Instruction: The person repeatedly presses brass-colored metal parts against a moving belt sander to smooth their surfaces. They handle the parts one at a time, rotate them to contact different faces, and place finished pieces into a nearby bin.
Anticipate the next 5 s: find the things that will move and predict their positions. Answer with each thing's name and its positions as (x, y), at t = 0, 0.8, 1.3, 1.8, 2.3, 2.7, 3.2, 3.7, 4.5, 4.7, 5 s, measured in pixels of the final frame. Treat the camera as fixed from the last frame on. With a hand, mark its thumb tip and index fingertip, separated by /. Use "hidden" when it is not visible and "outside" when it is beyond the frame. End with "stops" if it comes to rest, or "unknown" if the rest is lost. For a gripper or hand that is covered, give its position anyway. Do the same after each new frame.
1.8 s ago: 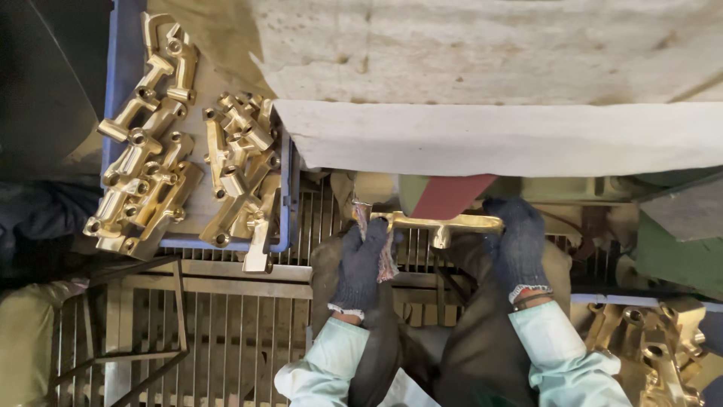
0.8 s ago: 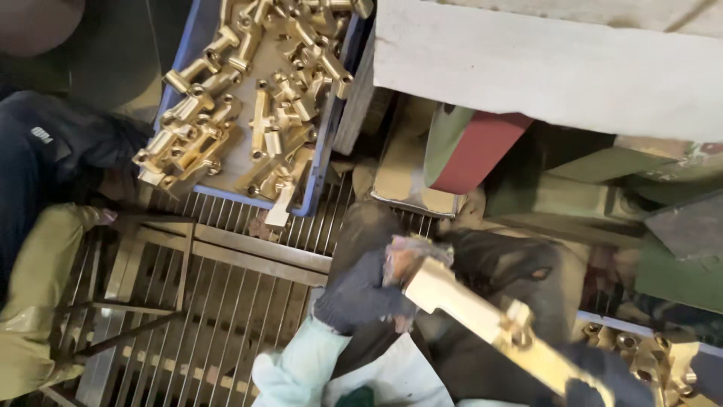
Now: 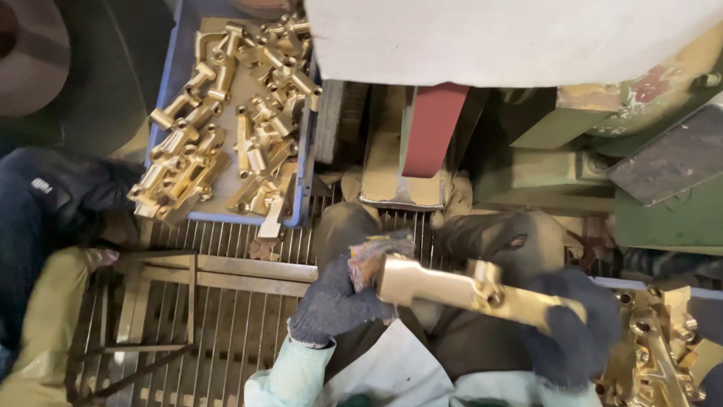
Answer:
brass faucet body: (486, 296) (442, 203) (480, 266) (489, 297) (460, 319) (490, 241) (474, 202) (471, 202) (466, 202) stops
pinkish cloth rag: (375, 257) (377, 218) (384, 226) (381, 289) (375, 258) (403, 221) (407, 211) (410, 213) (405, 212) (402, 216) (402, 208)
left hand: (388, 316)/(401, 255) (382, 202)/(386, 207) (395, 250)/(397, 216) (387, 300)/(396, 291) (400, 306)/(395, 253) (433, 250)/(433, 218) (421, 200)/(426, 196) (420, 194)/(424, 192) (414, 198)/(418, 200) (411, 205)/(414, 205) (414, 196)/(417, 195)
right hand: (546, 325)/(561, 313) (493, 188)/(484, 187) (521, 292)/(527, 275) (470, 345)/(472, 325) (507, 336)/(512, 318) (534, 251)/(553, 237) (529, 195)/(518, 190) (519, 187)/(518, 187) (511, 194)/(508, 184) (502, 204)/(505, 185) (510, 184)/(501, 182)

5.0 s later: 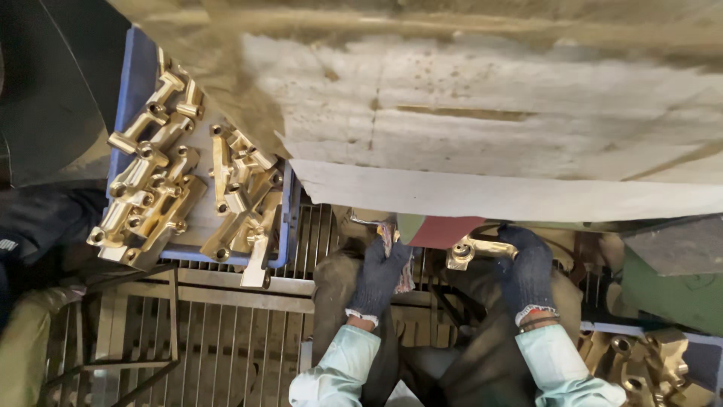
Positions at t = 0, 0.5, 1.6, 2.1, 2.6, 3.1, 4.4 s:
brass faucet body: (461, 249) (476, 299) (465, 246) (433, 247) (455, 250) (435, 248) (451, 249)
pinkish cloth rag: (395, 251) (377, 284) (389, 252) (364, 254) (385, 258) (367, 258) (382, 259)
left hand: (408, 240)/(411, 236) (400, 309)/(401, 267) (401, 246)/(399, 237) (374, 246)/(376, 248) (395, 247)/(393, 254) (376, 246)/(380, 249) (392, 246)/(395, 250)
right hand: (512, 228)/(502, 223) (549, 297)/(544, 279) (518, 240)/(515, 226) (490, 232)/(481, 226) (512, 239)/(503, 230) (492, 234)/(485, 223) (499, 250)/(499, 237)

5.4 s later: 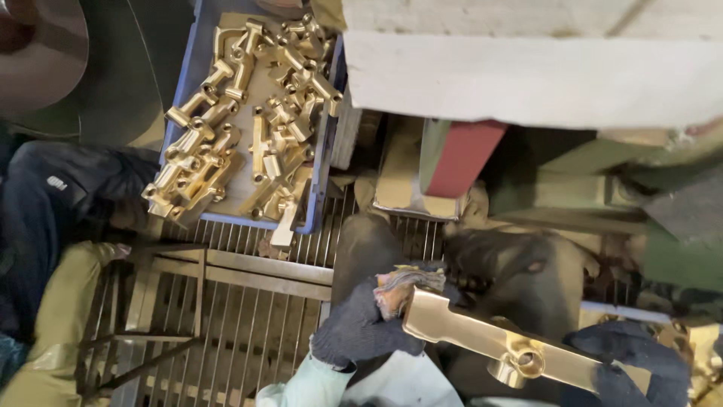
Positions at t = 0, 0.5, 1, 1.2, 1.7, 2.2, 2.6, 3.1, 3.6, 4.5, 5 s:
brass faucet body: (520, 352) (536, 385) (485, 236) (473, 222) (470, 229) (504, 298) (512, 389) (466, 274) (456, 219) (461, 218) (483, 222)
pinkish cloth rag: (402, 288) (399, 316) (404, 232) (403, 231) (405, 232) (409, 246) (395, 305) (357, 281) (381, 227) (425, 233) (453, 231)
left hand: (423, 349)/(432, 285) (419, 394)/(438, 313) (420, 232)/(422, 220) (410, 216)/(411, 219) (410, 217)/(416, 224) (419, 273)/(425, 248) (405, 381)/(429, 305) (405, 306)/(387, 256) (420, 222)/(410, 216) (401, 184)/(413, 182) (423, 175)/(449, 173)
right hand: (597, 354)/(620, 344) (632, 388)/(644, 382) (543, 237)/(546, 226) (529, 212)/(527, 205) (528, 222)/(519, 213) (588, 316)/(598, 305) (576, 397)/(611, 381) (540, 277)/(509, 231) (512, 203)/(483, 193) (518, 220)/(524, 212) (487, 237)/(530, 224)

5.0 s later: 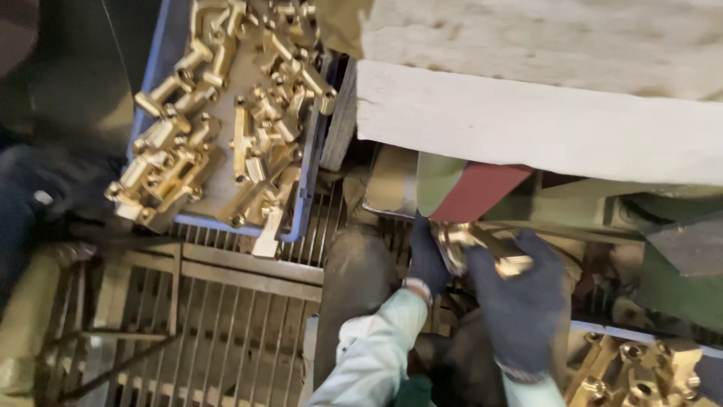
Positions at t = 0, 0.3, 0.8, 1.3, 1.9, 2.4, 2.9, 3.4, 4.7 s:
brass faucet body: (480, 243) (488, 336) (422, 269) (412, 228) (409, 229) (403, 230) (398, 228) (389, 334) (443, 274)
pinkish cloth rag: (447, 249) (384, 311) (367, 273) (370, 244) (369, 243) (359, 253) (357, 259) (328, 341) (364, 280)
left hand: (418, 187)/(446, 186) (383, 311)/(389, 271) (341, 237)/(358, 215) (351, 197)/(365, 192) (346, 205)/(357, 203) (347, 223)/(347, 219) (404, 244)/(362, 221) (321, 309)/(320, 290) (408, 298)/(391, 257)
right hand: (484, 261)/(529, 249) (543, 365)/(594, 326) (519, 300)/(528, 261) (491, 235)/(499, 210) (491, 228)/(483, 212) (489, 205)/(462, 211) (393, 209)/(410, 180) (500, 348)/(481, 319) (519, 248)/(493, 240)

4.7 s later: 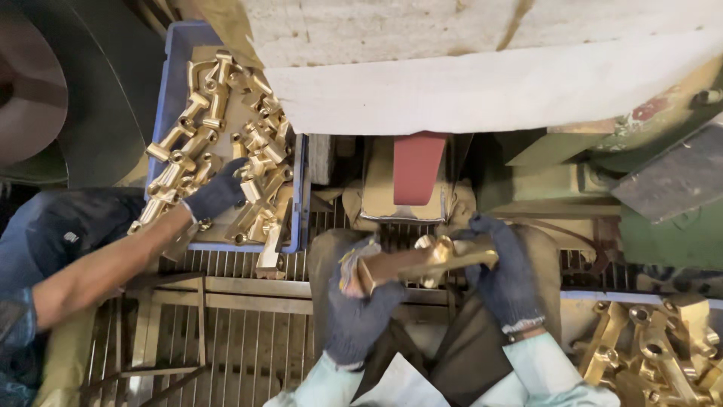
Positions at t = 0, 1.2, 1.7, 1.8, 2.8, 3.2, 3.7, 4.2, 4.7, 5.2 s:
brass faucet body: (429, 259) (438, 224) (445, 222) (449, 222) (395, 236) (398, 221) (394, 222) (385, 225) (386, 294) (422, 324)
pinkish cloth rag: (354, 271) (405, 238) (425, 228) (419, 231) (357, 260) (360, 247) (330, 230) (346, 243) (297, 315) (343, 245)
left hand: (396, 283)/(375, 248) (368, 188)/(385, 187) (376, 170)/(423, 156) (385, 184)/(431, 169) (322, 229)/(336, 219) (335, 208)/(345, 203) (348, 221)/(343, 212) (391, 227)/(347, 209) (346, 313)/(329, 285) (337, 262)/(357, 231)
right hand: (498, 226)/(477, 224) (493, 215)/(495, 212) (440, 230)/(471, 210) (440, 236)/(470, 213) (477, 236)/(477, 204) (468, 204)/(473, 182) (464, 189)/(440, 196) (404, 190)/(401, 184) (445, 274)/(445, 254) (469, 371)/(472, 326)

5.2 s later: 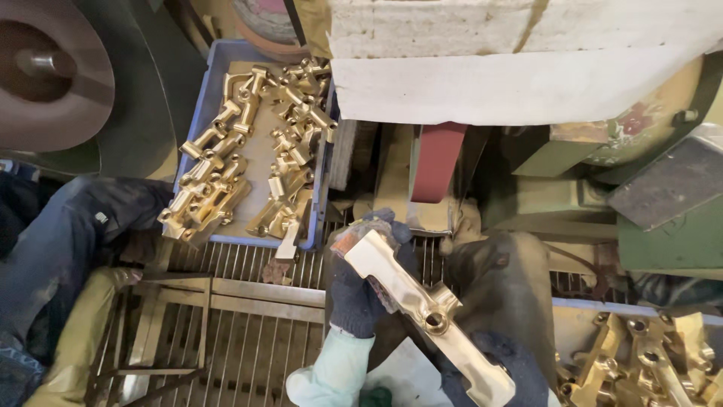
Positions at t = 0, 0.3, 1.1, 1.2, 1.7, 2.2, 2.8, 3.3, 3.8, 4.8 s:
brass faucet body: (429, 318) (412, 302) (282, 126) (287, 125) (292, 139) stops
pinkish cloth rag: (359, 240) (331, 271) (271, 149) (278, 157) (332, 170) (348, 224) (366, 286) (419, 288) (415, 302) (412, 237)
brass faucet body: hidden hidden hidden hidden hidden (556, 404) outside (556, 371) (464, 357) (430, 272)
left hand: (353, 254)/(372, 229) (350, 264)/(347, 247) (316, 140)/(304, 108) (322, 146)/(319, 121) (337, 163)/(323, 146) (319, 268)/(313, 262) (375, 284)/(369, 278) (434, 298)/(437, 296) (454, 353)/(457, 309) (432, 253)/(426, 237)
right hand: (473, 363)/(476, 321) (448, 344)/(457, 297) (444, 299)/(451, 285) (446, 295)/(452, 282) (460, 294)/(462, 285) (627, 358)/(639, 343) (557, 365)/(583, 371) outside/(550, 397) (484, 401)/(497, 312) (414, 293)/(419, 268)

